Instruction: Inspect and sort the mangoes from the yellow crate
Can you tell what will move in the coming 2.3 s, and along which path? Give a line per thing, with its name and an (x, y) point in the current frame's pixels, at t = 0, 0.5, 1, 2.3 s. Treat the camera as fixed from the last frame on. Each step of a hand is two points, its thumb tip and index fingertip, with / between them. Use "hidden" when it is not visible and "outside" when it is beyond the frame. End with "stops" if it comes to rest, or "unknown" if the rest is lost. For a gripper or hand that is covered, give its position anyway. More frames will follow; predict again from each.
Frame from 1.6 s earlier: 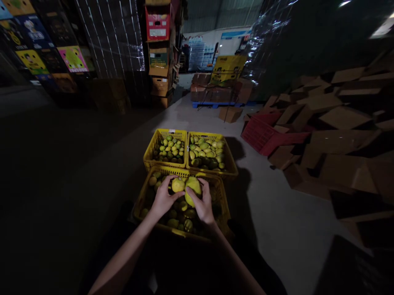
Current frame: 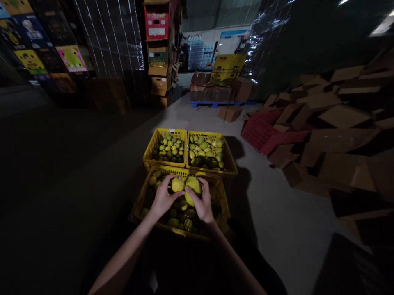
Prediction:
left hand: (184, 191)/(178, 178) (183, 191)/(178, 178) (184, 192)/(178, 177) (172, 180)/(173, 173)
right hand: (188, 187)/(196, 179) (188, 187)/(196, 179) (188, 187)/(196, 179) (201, 185)/(202, 179)

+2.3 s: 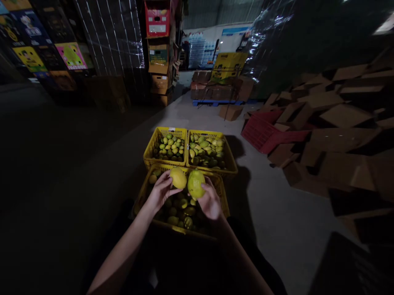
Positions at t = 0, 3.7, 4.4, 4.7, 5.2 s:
yellow-green mango: hidden (171, 192) (210, 193) (209, 191) (207, 188)
left hand: (173, 179)/(173, 172) (157, 199)/(155, 191) (177, 215)/(174, 212) unknown
right hand: (202, 184)/(202, 177) (170, 196)/(171, 189) (212, 184)/(208, 186) unknown

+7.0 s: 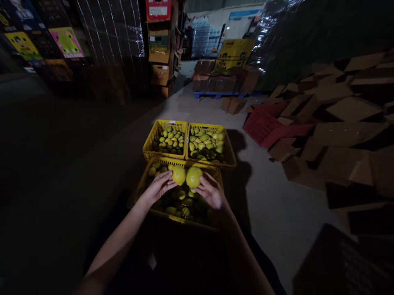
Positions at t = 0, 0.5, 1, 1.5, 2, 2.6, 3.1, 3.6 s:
yellow-green mango: (194, 177) (192, 184) (195, 190) (192, 188) (196, 187) (195, 184) (188, 183) hidden
round yellow mango: (178, 175) (178, 184) (173, 186) (170, 182) (169, 183) (169, 179) (159, 179) (144, 181)
left hand: (173, 173)/(176, 172) (176, 175)/(181, 176) (173, 173)/(180, 178) (168, 175)/(176, 175) (168, 174)/(172, 169) (165, 172)/(170, 164) (155, 173)/(159, 164) (142, 175)/(145, 169)
right hand: (201, 177)/(198, 172) (187, 184)/(188, 179) (200, 174)/(192, 177) (197, 180)/(189, 180) (201, 178)/(195, 175) (201, 176)/(196, 171) (191, 176)/(187, 171) unknown

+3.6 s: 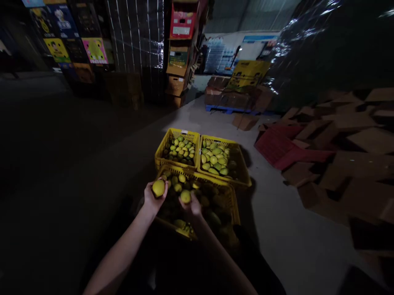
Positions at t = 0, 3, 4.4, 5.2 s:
oval yellow mango: hidden hidden (229, 195) (215, 196)
left hand: (156, 182)/(160, 176) (168, 203)/(163, 198) (161, 198)/(160, 187) (172, 172)/(179, 172)

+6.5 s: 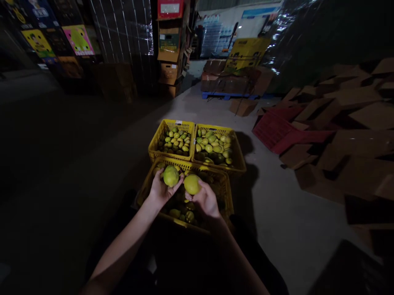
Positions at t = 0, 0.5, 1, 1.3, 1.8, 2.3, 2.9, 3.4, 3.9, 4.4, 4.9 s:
oval yellow mango: (192, 184) (194, 183) (198, 183) (203, 187) (212, 186) (205, 188) (201, 184) (191, 182) (184, 183) (177, 183) (174, 188)
green mango: (171, 176) (175, 179) (173, 181) (173, 182) (170, 184) (172, 184) (171, 182) (179, 186) (182, 194) (200, 193) (209, 192)
left hand: (166, 169)/(174, 167) (173, 169)/(180, 173) (171, 170)/(179, 173) (172, 168)/(180, 171) (172, 170)/(176, 172) (171, 175)/(175, 173) (168, 177)/(175, 170) (176, 175)/(182, 172) unknown
right hand: (199, 178)/(192, 178) (200, 175)/(192, 178) (205, 173)/(197, 177) (208, 173)/(199, 178) (220, 176)/(208, 177) (204, 184)/(203, 176) (208, 179)/(196, 176) (189, 182)/(191, 174) (176, 197)/(181, 183) (207, 181)/(202, 182) (216, 176)/(206, 178)

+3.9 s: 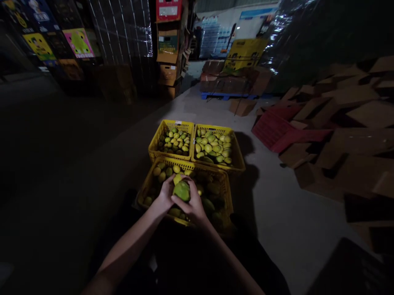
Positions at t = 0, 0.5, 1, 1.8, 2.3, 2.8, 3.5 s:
oval yellow mango: (184, 182) (177, 182) (174, 186) (175, 190) (180, 176) (183, 176) (176, 178)
green mango: (182, 192) (200, 191) (208, 191) (203, 201) (202, 186) (204, 185) (199, 186)
right hand: (176, 195)/(181, 182) (207, 180)/(201, 181) (215, 174)/(205, 177) (204, 185)/(197, 194) (207, 178)/(202, 175) (209, 176)/(203, 176) (202, 176)/(196, 177)

